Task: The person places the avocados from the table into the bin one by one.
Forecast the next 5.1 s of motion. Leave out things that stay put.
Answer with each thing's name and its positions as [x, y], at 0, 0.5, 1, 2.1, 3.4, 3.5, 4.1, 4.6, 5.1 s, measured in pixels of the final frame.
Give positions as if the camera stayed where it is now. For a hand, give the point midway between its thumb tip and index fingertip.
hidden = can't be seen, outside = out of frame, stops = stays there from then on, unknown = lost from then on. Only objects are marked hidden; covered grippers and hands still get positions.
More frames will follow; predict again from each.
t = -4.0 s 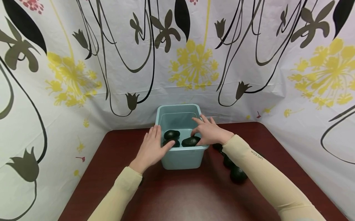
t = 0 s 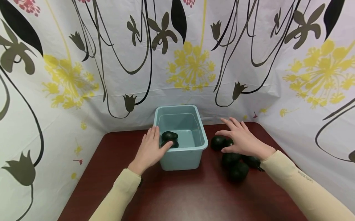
dark green avocado: [231, 159] [231, 159] [231, 159] [227, 157] [230, 152] [229, 152] [230, 150] [229, 148] [230, 145]
right hand: [222, 144] [227, 152] [232, 155] [231, 157] [231, 153] [231, 153] [232, 151] [232, 149] [231, 146]

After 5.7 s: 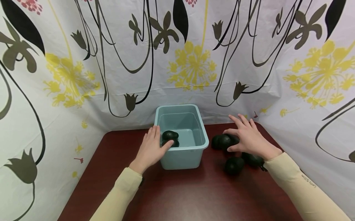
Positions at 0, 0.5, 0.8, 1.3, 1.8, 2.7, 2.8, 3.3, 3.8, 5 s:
dark green avocado: [229, 141] [226, 139] [224, 136] [219, 135] [213, 133] [198, 133] [197, 133] [191, 135] [189, 136] [188, 139]
right hand: [229, 143] [227, 139] [224, 137] unknown

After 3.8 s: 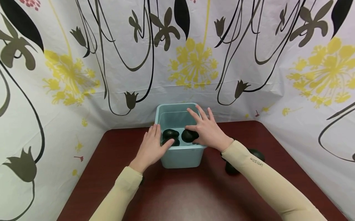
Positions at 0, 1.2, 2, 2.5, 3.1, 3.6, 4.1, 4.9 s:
right hand: [192, 136] [192, 139] [193, 139] [192, 135] [201, 129] [213, 131] [224, 139] [235, 155]

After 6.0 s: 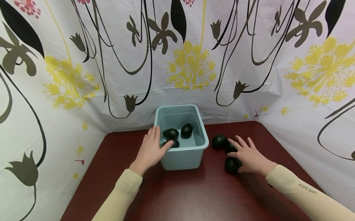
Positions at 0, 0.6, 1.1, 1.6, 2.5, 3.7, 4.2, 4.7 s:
dark green avocado: [233, 165] [232, 164] [232, 164] [233, 160] [231, 156] [229, 146] [224, 138] [219, 129]
right hand: [237, 164] [235, 164] [235, 164] [235, 161] [233, 157] [230, 146] [227, 139] [222, 131]

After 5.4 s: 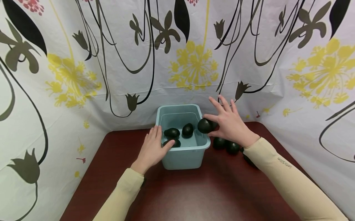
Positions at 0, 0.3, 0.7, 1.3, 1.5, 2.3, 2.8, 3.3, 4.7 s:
dark green avocado: [207, 126] [202, 127] [197, 128] [192, 130] [192, 131] [191, 138] [191, 140] stops
right hand: [209, 126] [204, 128] [199, 130] [195, 131] [194, 133] [194, 138] [194, 141] [193, 142] [201, 127]

